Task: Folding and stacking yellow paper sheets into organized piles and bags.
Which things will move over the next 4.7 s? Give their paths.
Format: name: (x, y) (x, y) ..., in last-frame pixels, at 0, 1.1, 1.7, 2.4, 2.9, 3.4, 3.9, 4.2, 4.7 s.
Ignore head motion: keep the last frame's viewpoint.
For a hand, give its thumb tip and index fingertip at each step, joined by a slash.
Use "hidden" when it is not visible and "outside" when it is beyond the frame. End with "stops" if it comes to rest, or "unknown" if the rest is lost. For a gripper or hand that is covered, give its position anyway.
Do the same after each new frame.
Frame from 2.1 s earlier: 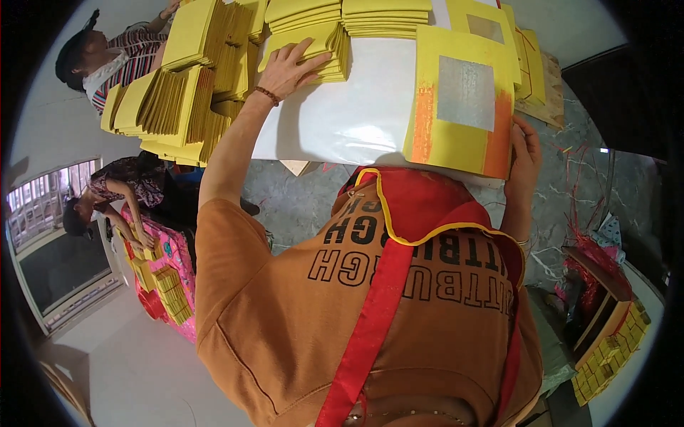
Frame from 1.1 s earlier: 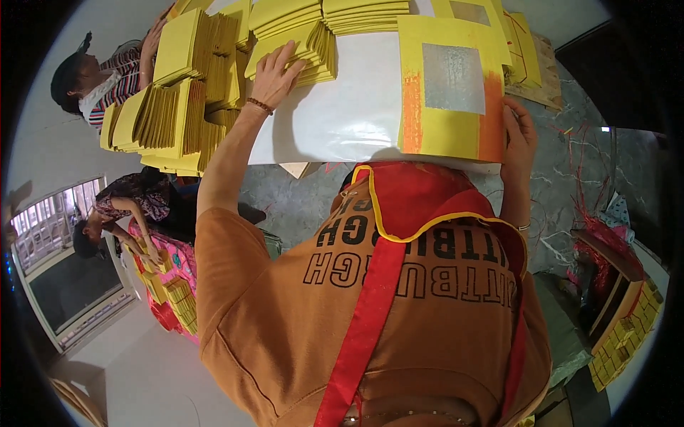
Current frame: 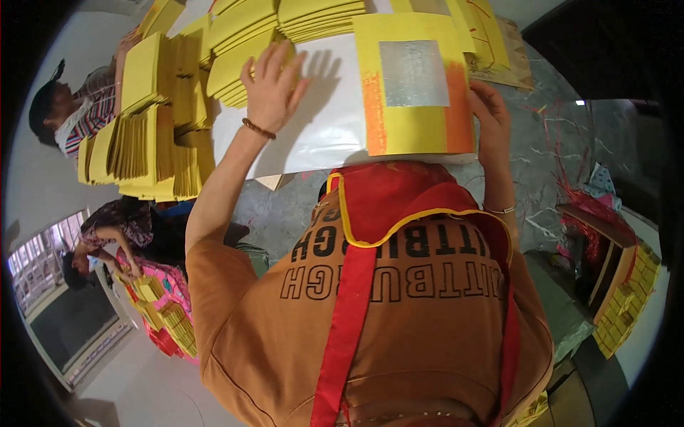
yellow paper sheet with silver foil and orange edges: (414, 82) (411, 81) (411, 83) (427, 122) (414, 92) (410, 92) stops
left hand: (308, 81)/(303, 52) (397, 124)/(398, 122) (394, 149)/(401, 115) (371, 131)/(378, 117) (375, 90)/(373, 94) (371, 86)/(370, 90) (373, 85)/(366, 91) (382, 86)/(376, 53) (418, 143)/(430, 101)
right hand: (470, 95)/(468, 84) (464, 88)/(449, 89) (446, 117)/(448, 90) (451, 144)/(450, 130) (452, 104)/(456, 84) (447, 97)/(450, 79) (448, 93)/(450, 82) (448, 93)/(450, 82) (440, 106)/(451, 82)

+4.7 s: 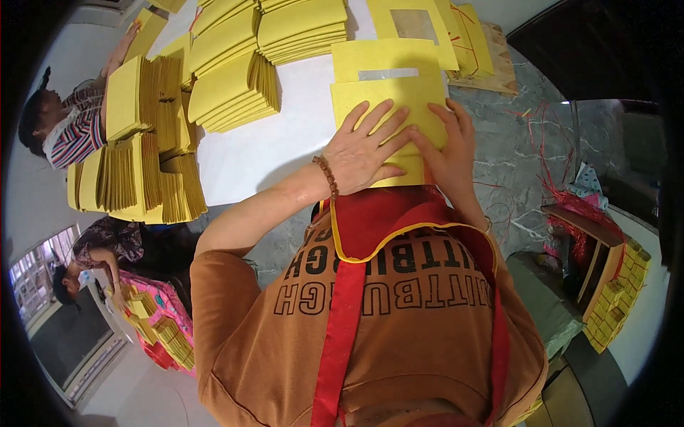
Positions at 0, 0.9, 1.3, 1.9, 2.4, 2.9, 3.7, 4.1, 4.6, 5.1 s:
yellow paper sheet with silver foil and orange edges: (388, 115) (402, 108) (384, 95) (232, 76) (232, 81) (233, 80) (226, 80) (230, 77) stops
left hand: (399, 171)/(411, 129) (405, 140)/(417, 111) (352, 122)/(370, 88) (211, 102)/(227, 74) (232, 111)/(230, 78) (244, 103)/(231, 75) (252, 107)/(233, 70) (244, 98)/(238, 76) (244, 96)/(240, 80) (253, 103)/(242, 77)
right hand: (421, 133)/(433, 108) (446, 131)/(442, 111) (468, 119)/(462, 99) (453, 120)/(447, 107) stops

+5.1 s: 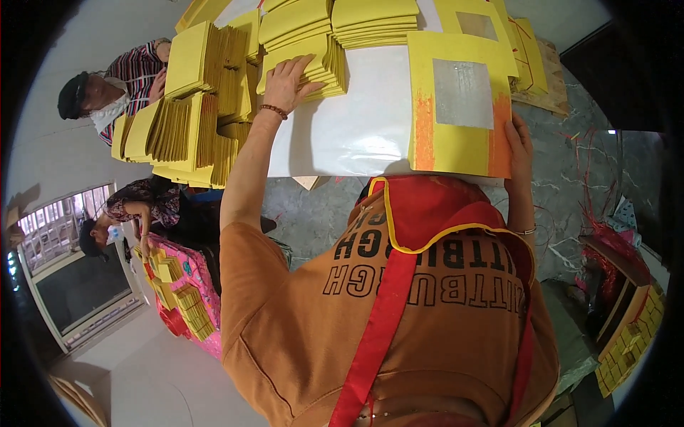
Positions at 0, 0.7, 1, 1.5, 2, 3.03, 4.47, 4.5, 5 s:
stack of folded yellow papers: (308, 67) (308, 67) (308, 67) (308, 67) (308, 67) (308, 67) (315, 72) (314, 73) (318, 92)
left hand: (319, 82)/(309, 56) (319, 85)/(310, 55) (316, 87)/(314, 53) (301, 84)/(328, 71) (301, 84)/(322, 77) (312, 95)/(329, 82) (296, 69)/(301, 75) (295, 70)/(303, 75) (295, 109)/(293, 83)
right hand: (509, 121)/(505, 110) (508, 121)/(504, 110) (508, 121)/(504, 110) (508, 121)/(503, 109) (507, 120)/(502, 110) (508, 123)/(503, 112) (333, 71)/(345, 54) (332, 72)/(345, 53) (335, 107)/(365, 58)

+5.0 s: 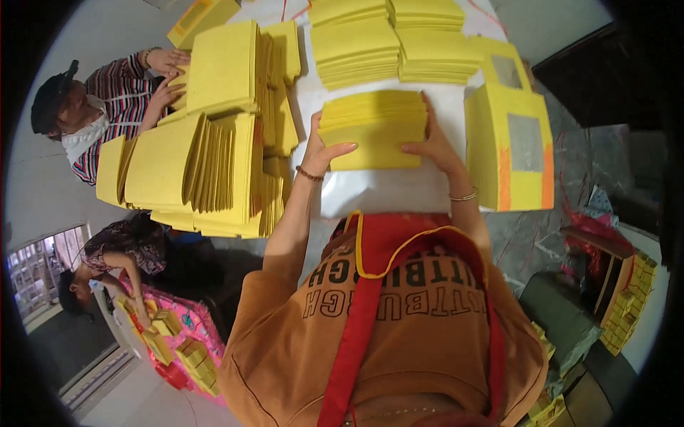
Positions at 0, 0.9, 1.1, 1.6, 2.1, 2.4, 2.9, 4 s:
stack of folded yellow papers: (374, 128) (385, 150) (385, 149) (387, 150) (387, 153) (386, 153) stops
left hand: (351, 146)/(338, 114) (369, 177)/(345, 120) (364, 172)/(359, 135) (362, 173)/(359, 136) (362, 177)/(363, 135) (364, 177)/(361, 135) (360, 176)/(352, 137) (364, 181)/(323, 120)
right hand: (401, 148)/(420, 97) (400, 170)/(418, 133) stops

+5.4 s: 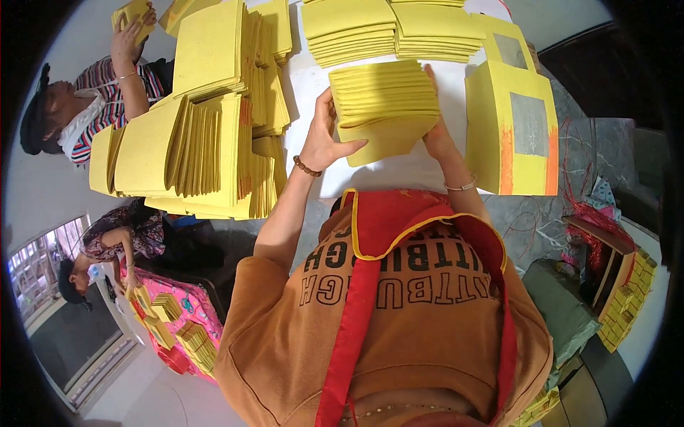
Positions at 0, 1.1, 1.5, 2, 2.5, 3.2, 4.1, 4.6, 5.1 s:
stack of folded yellow papers: (385, 110) (385, 121) (377, 122) (381, 122) (381, 123) (380, 127) (384, 114) (373, 111) (370, 133)
left hand: (367, 143)/(341, 86) (383, 146)/(371, 120) (377, 138)/(378, 128) (371, 139)/(347, 105) (370, 147)/(348, 115) (368, 154)/(340, 95) (370, 142)/(345, 90) (353, 139)/(346, 91) (354, 137)/(343, 78)
right hand: (425, 126)/(430, 71) (387, 121)/(396, 91) (393, 126)/(401, 104) (383, 141)/(395, 98) (384, 147)/(394, 99) (386, 159)/(390, 111) (391, 140)/(381, 114) (398, 145)/(426, 85) (385, 150)/(398, 105)

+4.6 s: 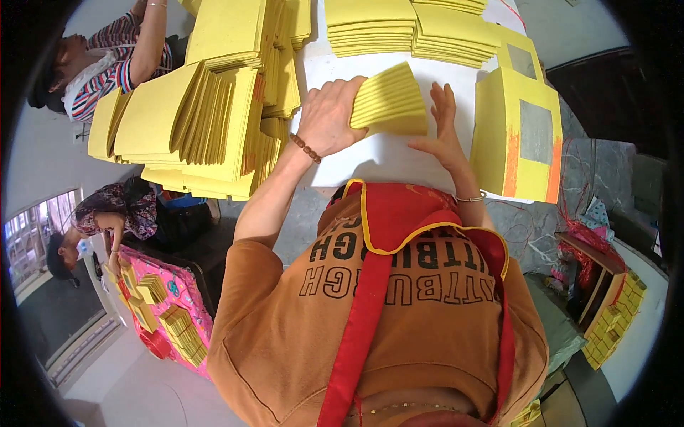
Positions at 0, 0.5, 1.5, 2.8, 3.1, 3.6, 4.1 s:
stack of folded yellow papers: (387, 102) (380, 124) (383, 119) (386, 92) (385, 105) (376, 109) (386, 106)
left hand: (363, 128)/(362, 80) (365, 127)/(360, 67) (367, 144)/(330, 90) (388, 118)/(357, 84) (379, 135)/(355, 94) (373, 132)/(362, 96) (376, 109)/(361, 76)
right hand: (407, 138)/(439, 84) (393, 143)/(409, 101) (395, 141)/(415, 95) (413, 116)/(408, 97) (401, 141)/(423, 85) (397, 132)/(406, 92) (408, 121)/(408, 88)

